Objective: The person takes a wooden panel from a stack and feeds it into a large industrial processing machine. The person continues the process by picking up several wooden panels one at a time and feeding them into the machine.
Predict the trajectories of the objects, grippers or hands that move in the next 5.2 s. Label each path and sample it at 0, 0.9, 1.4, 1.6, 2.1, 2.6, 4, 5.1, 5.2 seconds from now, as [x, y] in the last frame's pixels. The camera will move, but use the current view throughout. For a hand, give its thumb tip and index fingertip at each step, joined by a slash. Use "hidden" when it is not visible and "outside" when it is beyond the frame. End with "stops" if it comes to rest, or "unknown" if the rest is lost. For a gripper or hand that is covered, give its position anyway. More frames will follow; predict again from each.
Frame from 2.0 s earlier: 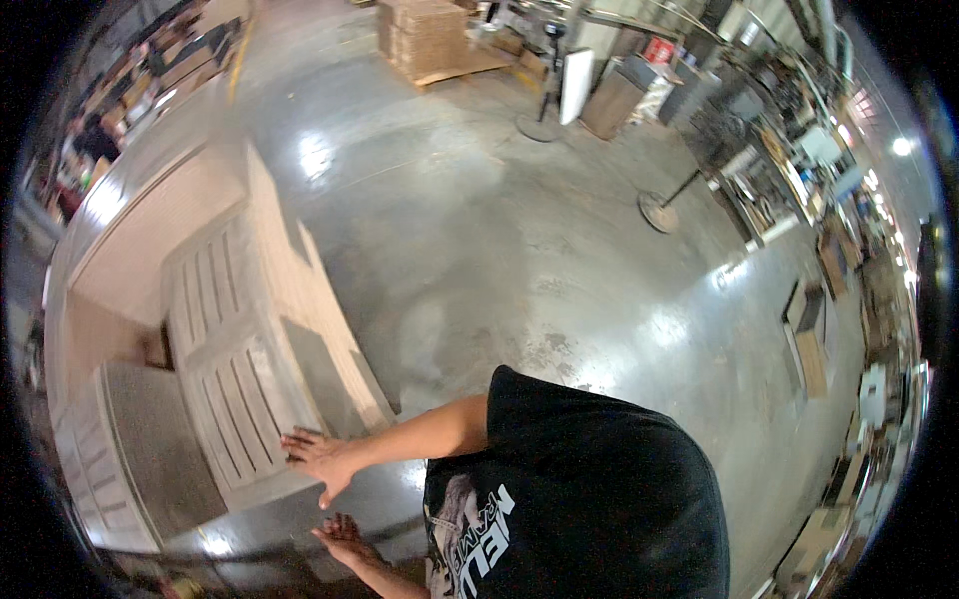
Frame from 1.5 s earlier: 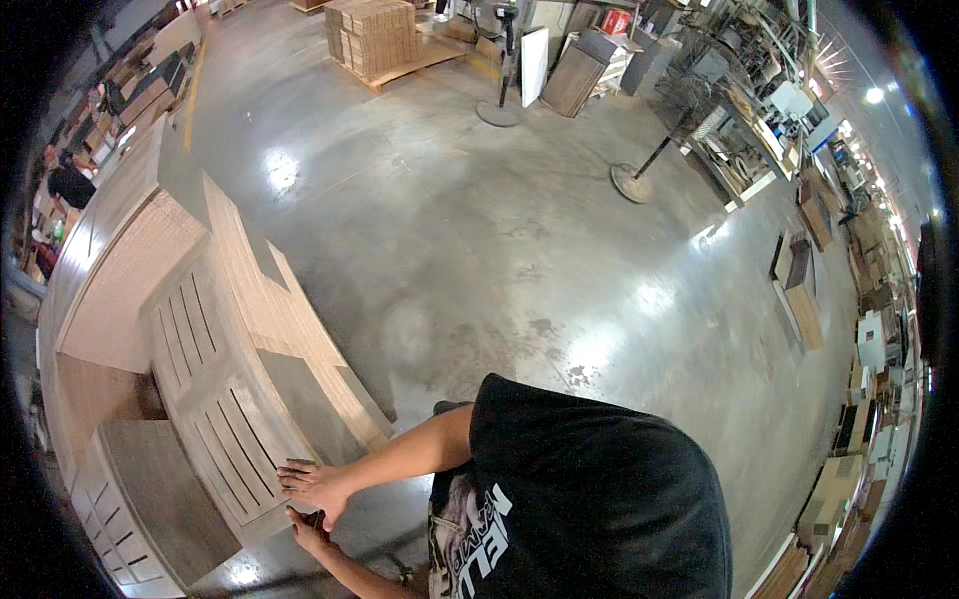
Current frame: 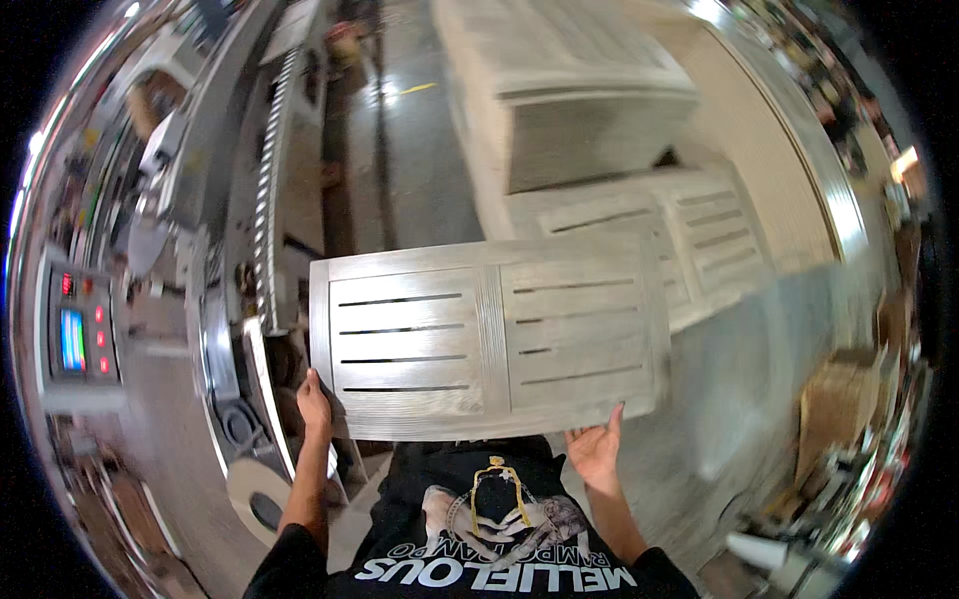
slotted wooden panel: [491, 338] [298, 373] [283, 363] [285, 365] [280, 353] [283, 303] [279, 42] stops
slotted wooden panel: [662, 225] [662, 225] hidden hidden hidden hidden hidden [683, 243] [685, 244]
left hand: [313, 370]/[325, 382] [293, 489]/[312, 498] [310, 481]/[327, 492] [319, 481]/[334, 490] [317, 474]/[332, 483] [308, 425]/[320, 434] [275, 361]/[257, 361] [305, 348]/[298, 350] [319, 345]/[313, 346]
right hand: [618, 408]/[585, 402] [360, 300]/[359, 304] [308, 274]/[316, 282] [307, 274]/[319, 279] [297, 258]/[315, 261] [302, 216]/[318, 219] [316, 239]/[325, 247] [568, 324]/[612, 281] [570, 331]/[614, 290]

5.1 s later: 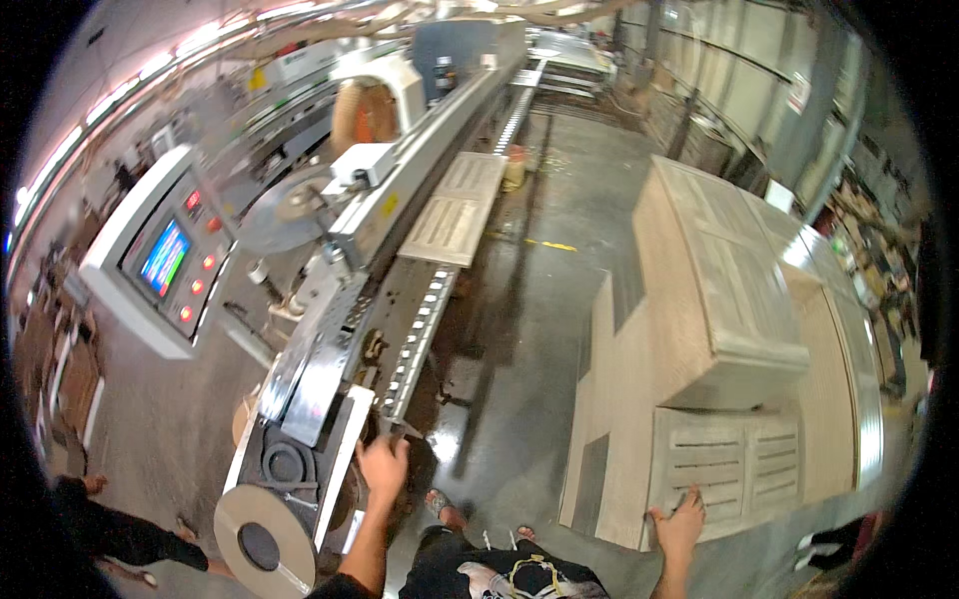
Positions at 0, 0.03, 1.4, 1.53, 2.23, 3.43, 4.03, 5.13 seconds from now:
slotted wooden panel: [745, 467] [749, 468] [692, 485] [651, 491] [408, 499] [304, 407] [324, 375] [394, 290]
left hand: [406, 445]/[393, 441] [425, 450]/[412, 445] [532, 481]/[531, 487] [483, 469]/[483, 478] [298, 507]/[309, 518] [329, 577]/[343, 589] [333, 558]/[344, 579] [363, 463]/[364, 475]
right hand: [653, 513]/[697, 489] [651, 519]/[695, 495] [612, 576]/[608, 570] [628, 594]/[621, 582] [569, 531]/[544, 542] [408, 408]/[418, 426] [419, 387]/[445, 404] [414, 405]/[427, 420]

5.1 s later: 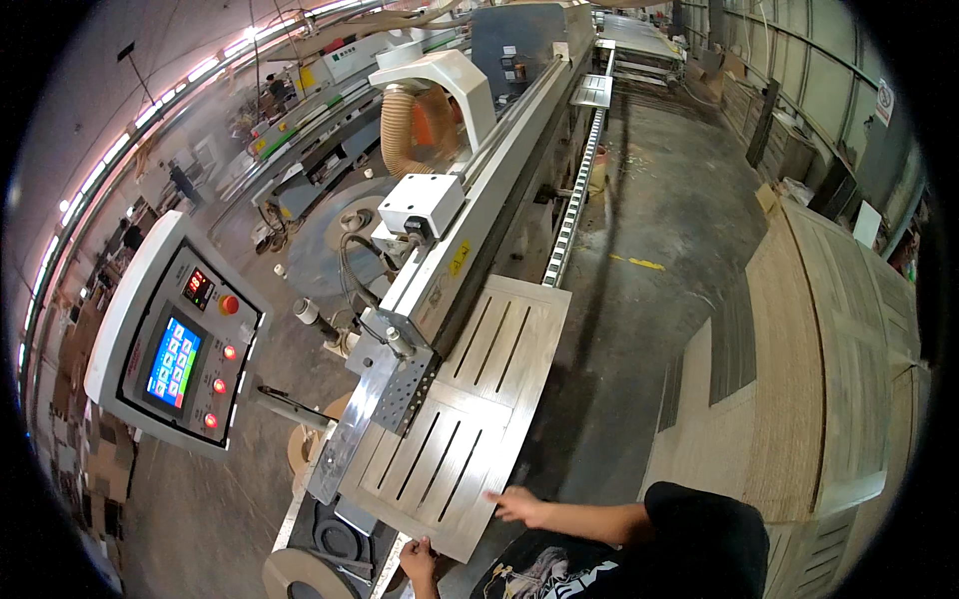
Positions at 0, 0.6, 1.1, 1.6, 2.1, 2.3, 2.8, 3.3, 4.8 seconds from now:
slotted wooden panel: [468, 401] [498, 345] [528, 295] [528, 295] [528, 295] [528, 295] [528, 295] [528, 295] hidden
left hand: [423, 541]/[423, 551] [398, 525]/[378, 511] [404, 529]/[384, 512] [396, 524]/[380, 506] [423, 539]/[403, 519] [501, 594]/[488, 571] outside [651, 583]/[647, 566] unknown
right hand: [484, 495]/[496, 503] [501, 445]/[506, 451] [517, 522]/[528, 521] [714, 591]/[748, 583] outside outside outside outside unknown

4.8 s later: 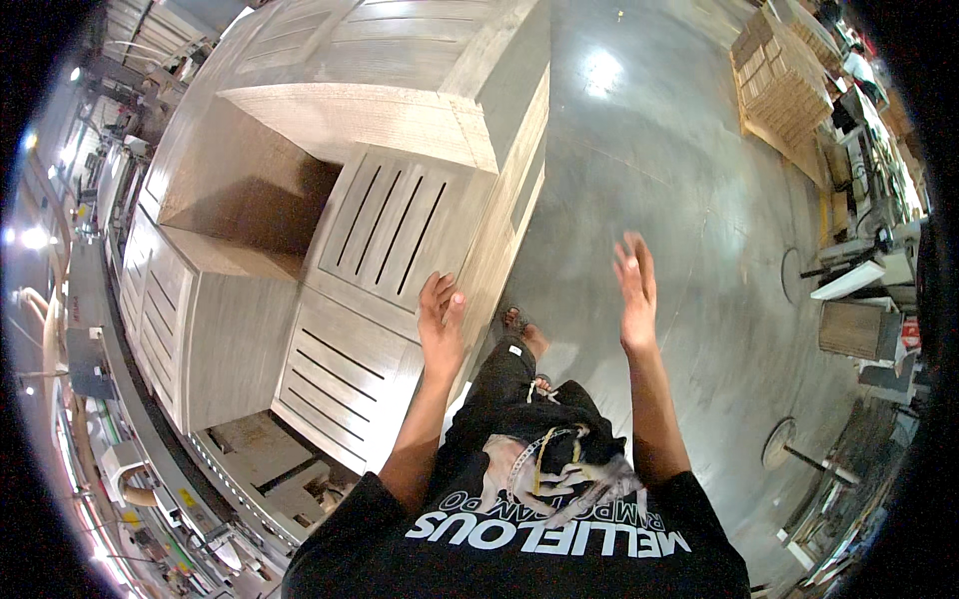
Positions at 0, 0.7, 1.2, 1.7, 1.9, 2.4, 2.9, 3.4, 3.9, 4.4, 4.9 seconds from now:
bundle of slotted wooden panels: [382, 42] [379, 16] [359, 95] [401, 97] [410, 98] [420, 103] [416, 75] [393, 58] [400, 74] [411, 85] [409, 146]
left hand: [458, 297]/[438, 275] [435, 215]/[432, 221] [465, 213]/[460, 216] [464, 186]/[458, 197] [470, 199]/[469, 213] [468, 199]/[466, 206] [493, 232]/[501, 229] [480, 196]/[501, 180] [482, 252]/[509, 239] [487, 285]/[508, 284] [467, 349]/[489, 347]
right hand: [634, 262]/[638, 239] [481, 73]/[518, 31] [564, 49]/[544, 65] [560, 53]/[544, 68] [556, 53]/[540, 66] [565, 67]/[552, 71] [586, 66]/[570, 78] [570, 66]/[556, 79] unknown

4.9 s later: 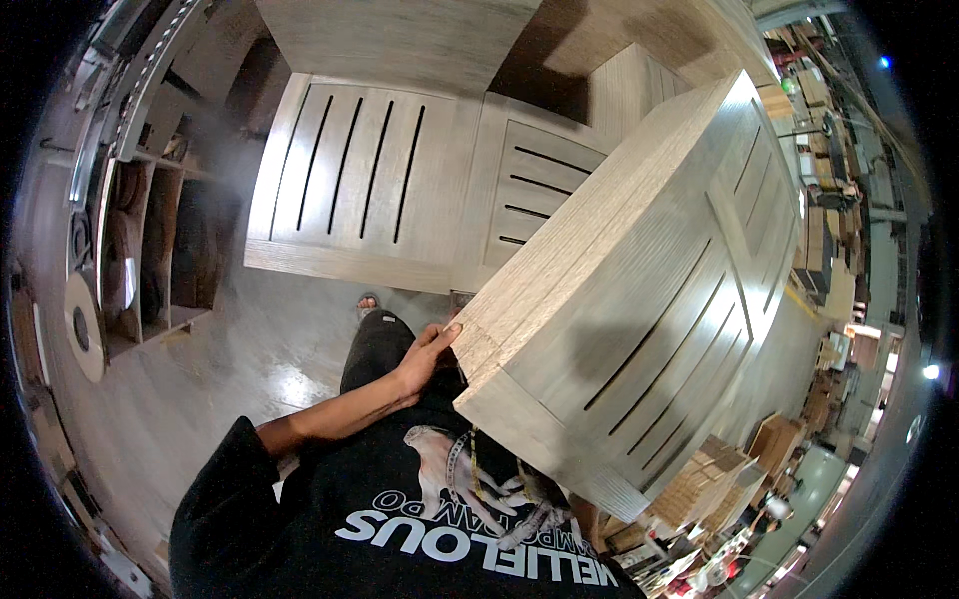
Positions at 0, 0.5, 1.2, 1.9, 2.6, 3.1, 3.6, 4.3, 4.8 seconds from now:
bundle of slotted wooden panels: [674, 270] [632, 300] [552, 300] [469, 255] [470, 249] [382, 149] stops
slotted wooden panel: hidden hidden hidden hidden hidden [141, 85] [238, 139] [83, 203] [96, 174]
left hand: [456, 325]/[459, 341] [391, 328]/[398, 340] [296, 276]/[300, 298] [237, 161]/[244, 187] unknown

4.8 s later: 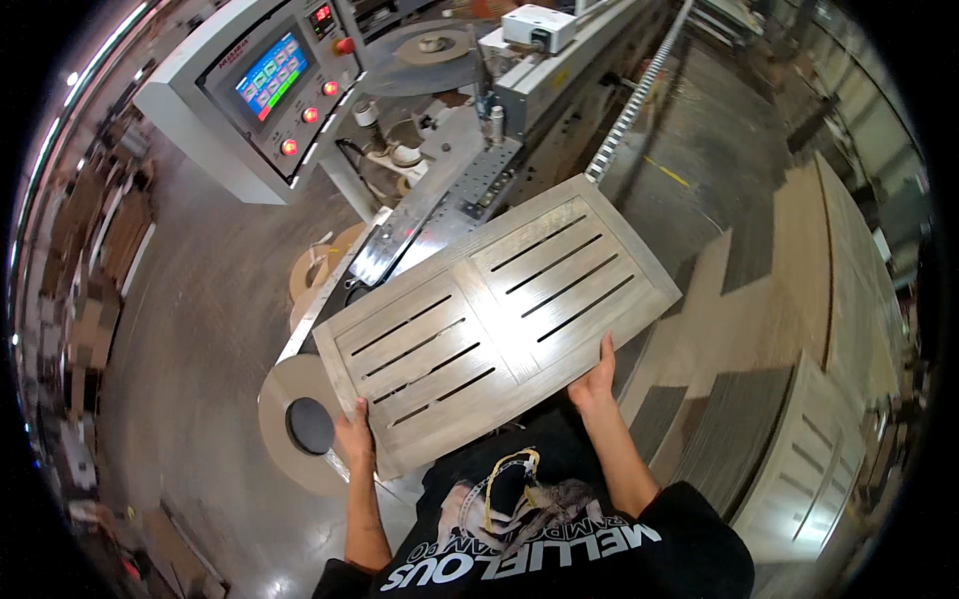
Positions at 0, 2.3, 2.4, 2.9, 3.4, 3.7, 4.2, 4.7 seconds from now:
slotted wooden panel: [491, 317] [553, 158] [555, 162] [676, 88] stops
slotted wooden panel: [814, 472] hidden hidden hidden [825, 463] [818, 470] [785, 460] [685, 419]
left hand: [362, 402]/[358, 408] [493, 272]/[471, 281] [476, 275]/[448, 273] [463, 317]/[444, 284] [460, 316]/[435, 282] [530, 315]/[505, 288] [691, 416]/[689, 421] [491, 334]/[497, 337]
right hand: [609, 334]/[582, 325] [580, 256]/[566, 285] [573, 241]/[565, 277] [624, 252]/[637, 225] [761, 481]/[797, 479] [737, 492]/[760, 499] [664, 557]/[677, 503] [655, 573]/[647, 527]

